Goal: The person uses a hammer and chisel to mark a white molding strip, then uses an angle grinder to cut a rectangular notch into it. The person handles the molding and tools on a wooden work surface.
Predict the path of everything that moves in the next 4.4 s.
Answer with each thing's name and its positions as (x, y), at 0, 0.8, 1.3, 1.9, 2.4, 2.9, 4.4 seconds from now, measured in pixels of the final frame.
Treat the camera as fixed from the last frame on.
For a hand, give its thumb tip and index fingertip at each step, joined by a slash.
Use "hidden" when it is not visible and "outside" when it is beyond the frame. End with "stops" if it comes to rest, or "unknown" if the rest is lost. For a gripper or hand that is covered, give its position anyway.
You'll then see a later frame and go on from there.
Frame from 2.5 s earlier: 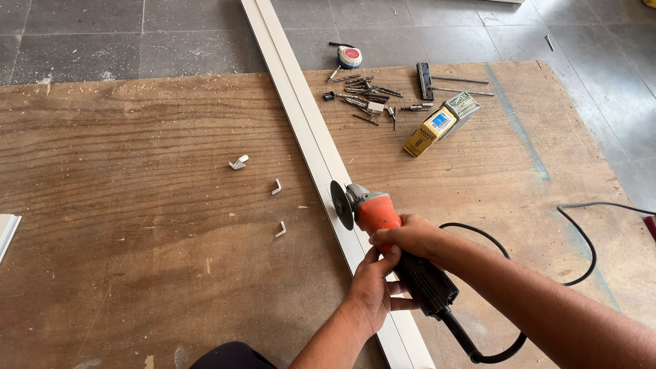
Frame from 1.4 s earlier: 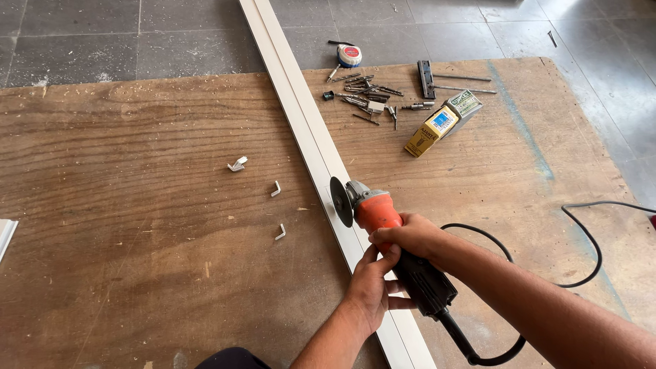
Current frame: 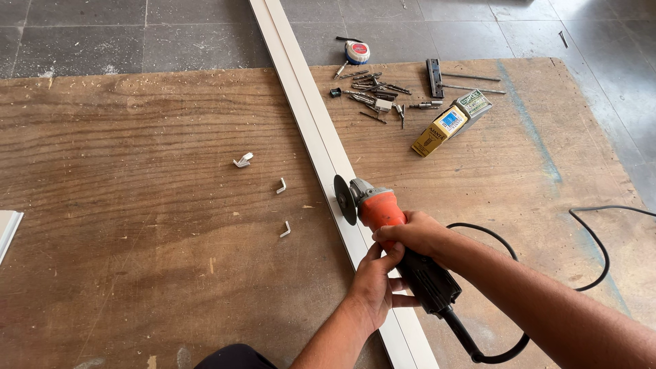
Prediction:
orange and black angle grinder: (398, 241) (393, 238) (390, 233) (392, 230) (423, 222) (427, 239) (415, 248)
left hand: (399, 240)/(397, 235) (396, 237)/(388, 233) (393, 232)/(386, 227) (395, 230)/(388, 223) (426, 242)/(402, 217) (435, 263)/(405, 235) (427, 265)/(407, 250)
right hand: (378, 237)/(388, 232) (376, 235)/(384, 229) (373, 230)/(381, 224) (374, 228)/(383, 221) (405, 216)/(410, 207) (411, 231)/(414, 223) (396, 245)/(404, 237)

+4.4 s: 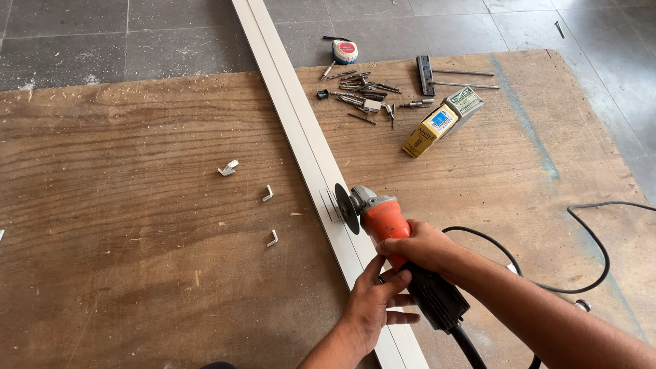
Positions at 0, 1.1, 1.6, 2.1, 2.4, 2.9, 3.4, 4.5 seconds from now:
orange and black angle grinder: (402, 251) (493, 256) (640, 318) (653, 302) outside outside (606, 269) (546, 277)
white molding strip: (322, 195) (330, 204) (323, 200) (323, 137) (471, 35) (507, 146) (430, 203) (424, 203)
white molding strip: (335, 184) (360, 209) (362, 212) (368, 144) (555, 44) (571, 166) (467, 220) (486, 251)
left hand: (411, 269)/(395, 252) (397, 271)/(334, 252) (378, 259)/(330, 252) (379, 207)/(321, 187) (507, 122)/(464, 66) (458, 207)/(470, 145) (386, 252)/(389, 201) (412, 282)/(400, 255)
right hand: (382, 248)/(392, 239) (481, 242)/(470, 243) (643, 303)/(614, 303) outside/(622, 301) outside outside (605, 259)/(583, 259) (535, 279)/(528, 258)

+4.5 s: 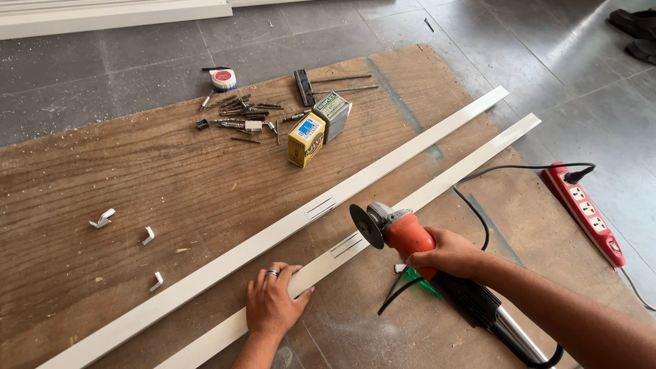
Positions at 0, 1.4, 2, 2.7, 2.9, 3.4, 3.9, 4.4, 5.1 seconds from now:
orange and black angle grinder: (425, 258) (420, 259) (420, 259) (417, 264) (406, 279) (397, 283) stops
white molding strip: (346, 248) (344, 248) (344, 248) (345, 249) (335, 257) (328, 260) stops
right hand: (412, 263)/(413, 244) (410, 267)/(414, 248) (409, 267)/(414, 249) (405, 269)/(411, 257) (391, 285)/(397, 267) (382, 291)/(389, 270) stops

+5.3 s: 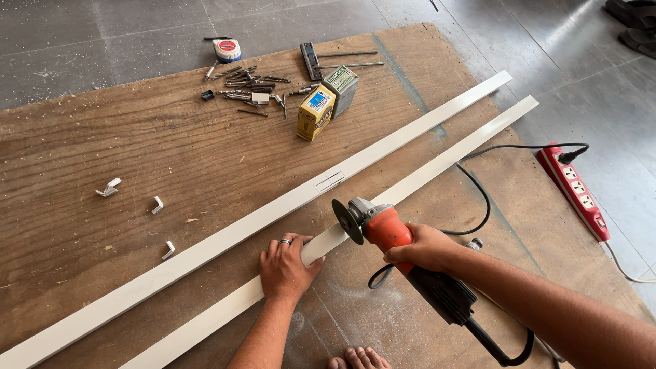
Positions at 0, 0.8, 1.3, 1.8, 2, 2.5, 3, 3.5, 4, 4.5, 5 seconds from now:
orange and black angle grinder: (404, 253) (409, 196) (400, 193) (398, 192) (398, 192) (397, 192) (397, 196) (374, 208) stops
white molding strip: (321, 186) (319, 186) (319, 187) (320, 186) (319, 187) (319, 188) (318, 188) (305, 194) stops
white molding strip: (334, 237) (351, 222) stops
left hand: (322, 260)/(305, 241) (295, 211)/(279, 197) stops
right hand: (389, 260)/(398, 242) (396, 200)/(400, 187) (389, 197)/(393, 186) (387, 198)/(392, 186) (387, 197)/(393, 186) (387, 198)/(393, 185) (382, 202)/(389, 193) (360, 213)/(368, 199) stops

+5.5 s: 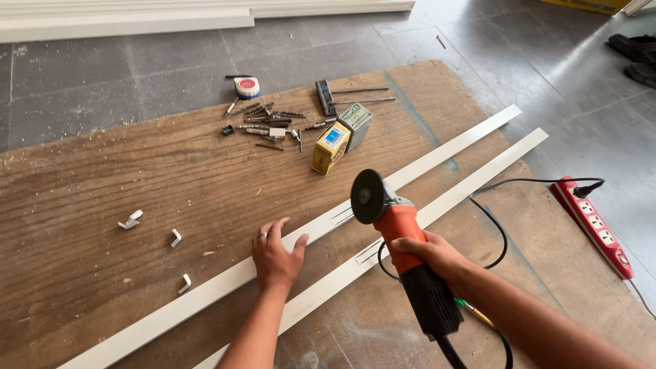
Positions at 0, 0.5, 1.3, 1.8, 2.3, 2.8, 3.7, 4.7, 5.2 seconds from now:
orange and black angle grinder: (407, 251) (469, 274) (535, 298) (523, 296) (516, 297) (540, 299) (579, 285) (601, 297) (601, 297)
white molding strip: (333, 218) (342, 207) stops
white molding strip: (366, 256) (366, 256) (366, 256) (366, 256) (366, 256) (366, 256) (366, 256) (361, 241) (365, 239)
green-handled screwdriver-style chisel: (466, 306) (466, 306) (466, 306) (466, 306) (466, 306) (466, 306) (466, 306) (469, 290) (459, 281)
left hand: (308, 237)/(287, 220) (483, 339)/(454, 326) outside/(462, 309) outside/(451, 320) (491, 362)/(449, 338) outside/(490, 340) (486, 348)/(501, 330) (296, 284)/(280, 264) (292, 297)/(279, 278)
right hand: (392, 238)/(394, 245) (493, 249)/(443, 259) (541, 273)/(493, 269) (532, 277)/(481, 276) (531, 282)/(482, 277) (503, 299)/(517, 293) (558, 290)/(574, 282) (446, 288)/(454, 268) (437, 276)/(444, 269)

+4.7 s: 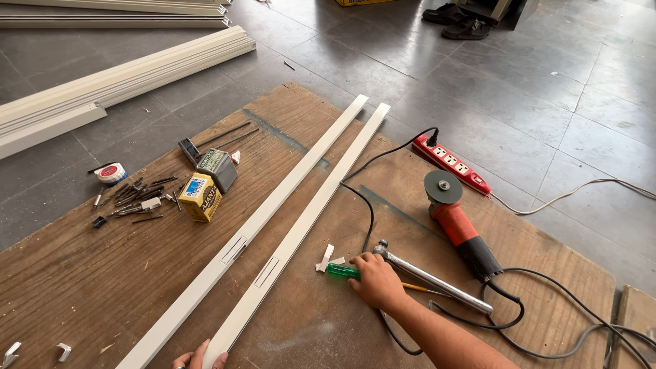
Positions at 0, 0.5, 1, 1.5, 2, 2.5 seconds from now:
white molding strip: (265, 274) (270, 270) (268, 274) (272, 299) (247, 305) (247, 305)
green-handled screwdriver-style chisel: (361, 276) (347, 273) (295, 224) (288, 229) (231, 267) (227, 267)
left hand: (229, 342)/(208, 330) (232, 357)/(214, 343) (233, 361)/(213, 347) outside (258, 291)/(245, 276) (273, 266)/(267, 258)
right hand: (351, 281)/(353, 260) (340, 275)/(346, 265) (300, 224)/(307, 211) (300, 221)/(302, 212) (265, 247)/(270, 235) (246, 265)/(259, 246)

